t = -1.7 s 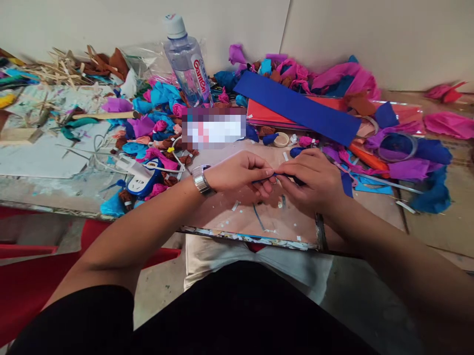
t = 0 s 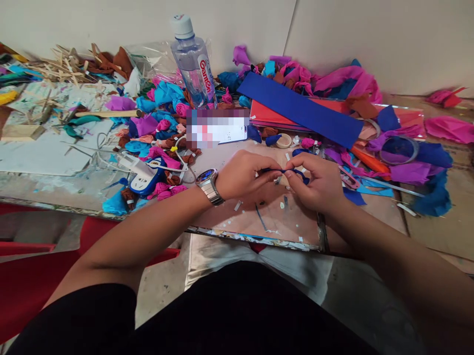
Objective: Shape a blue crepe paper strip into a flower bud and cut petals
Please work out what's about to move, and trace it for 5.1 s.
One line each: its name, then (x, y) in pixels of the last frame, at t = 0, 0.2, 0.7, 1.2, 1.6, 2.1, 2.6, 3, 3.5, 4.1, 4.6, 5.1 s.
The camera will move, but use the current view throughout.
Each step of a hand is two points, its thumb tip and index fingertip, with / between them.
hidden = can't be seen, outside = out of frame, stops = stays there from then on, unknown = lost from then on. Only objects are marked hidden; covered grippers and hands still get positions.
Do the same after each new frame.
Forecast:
left hand: (281, 176)/(281, 176) (282, 175)/(277, 176) (282, 176)/(278, 183) (288, 177)/(280, 186) (285, 172)/(277, 181) (275, 171)/(273, 171) (277, 169)/(274, 168) (286, 160)/(285, 182) (286, 171)/(277, 177) (287, 165)/(278, 190) (281, 177)/(272, 179) (273, 178)/(275, 177)
right hand: (288, 173)/(286, 175) (288, 168)/(287, 169) (284, 172)/(280, 171) (284, 176)/(277, 177) (283, 173)/(280, 173) (283, 173)/(280, 171) (282, 169)/(282, 168) (286, 171)/(285, 173) (285, 173)/(284, 174) (283, 177)/(282, 178) stops

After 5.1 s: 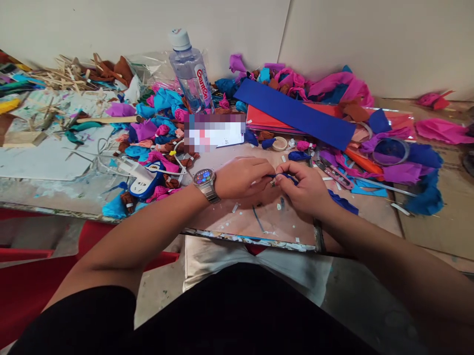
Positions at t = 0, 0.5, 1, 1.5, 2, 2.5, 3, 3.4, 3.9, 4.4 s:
dark blue crepe paper strip: (287, 177) (286, 176) (284, 176) (285, 175) (286, 173) (282, 170) (283, 169) (285, 170) (282, 169) (280, 168)
left hand: (269, 180)/(271, 179) (268, 174)/(270, 173) (276, 177)/(275, 180) (276, 175)/(273, 179) (277, 176)/(275, 172) (281, 174)/(279, 170) (280, 172)/(281, 167) (281, 174)/(285, 169) (279, 169)/(279, 163) (277, 164)/(275, 162)
right hand: (277, 177)/(275, 180) (278, 178)/(276, 179) (279, 176)/(277, 176) (280, 175)/(278, 175) (279, 174)/(279, 174) (281, 170)/(280, 169) (280, 170)/(284, 169) (279, 172)/(284, 169) (282, 170)/(283, 169) (281, 172)/(279, 169)

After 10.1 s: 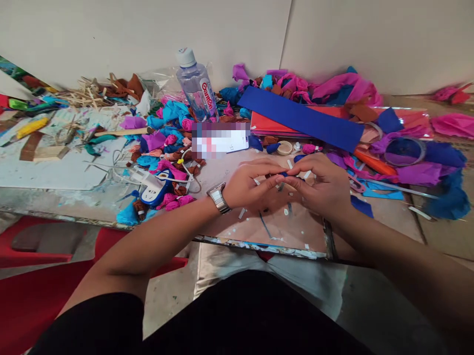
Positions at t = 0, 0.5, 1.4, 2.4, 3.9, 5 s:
left hand: (285, 181)/(292, 176) (287, 175)/(289, 173) (282, 170)/(281, 167) (287, 182)/(291, 169) (284, 178)/(297, 165) (286, 182)/(297, 167)

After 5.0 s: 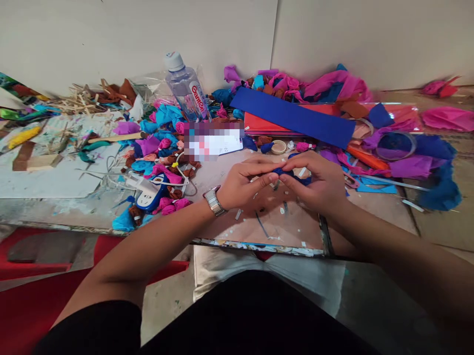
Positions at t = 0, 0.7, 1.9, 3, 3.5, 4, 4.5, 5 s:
left hand: (278, 181)/(288, 166) (275, 174)/(277, 166) (279, 182)/(279, 170) (275, 174)/(272, 160) (280, 180)/(277, 170) (280, 181)/(281, 167) (276, 174)/(279, 161) (276, 175)/(278, 166)

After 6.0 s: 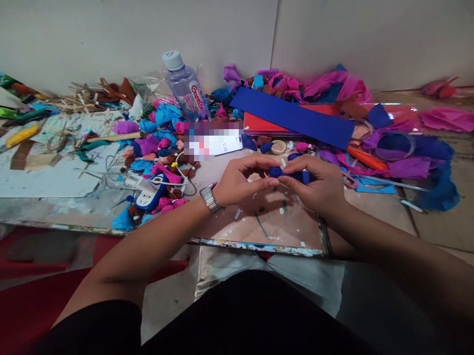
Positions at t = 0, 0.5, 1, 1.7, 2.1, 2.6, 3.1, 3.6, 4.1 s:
left hand: (279, 185)/(280, 168) (273, 170)/(277, 159) (277, 176)/(278, 161) (278, 179)/(279, 166) (279, 183)/(278, 169) (275, 173)/(277, 162) (275, 178)/(282, 165) (279, 180)/(278, 166) (276, 177)/(274, 164)
right hand: (277, 178)/(284, 177) (281, 174)/(280, 173) (282, 175)/(283, 176) (283, 176)/(284, 176) (281, 178)/(282, 177) (280, 176)/(277, 169) (279, 176)/(279, 176) stops

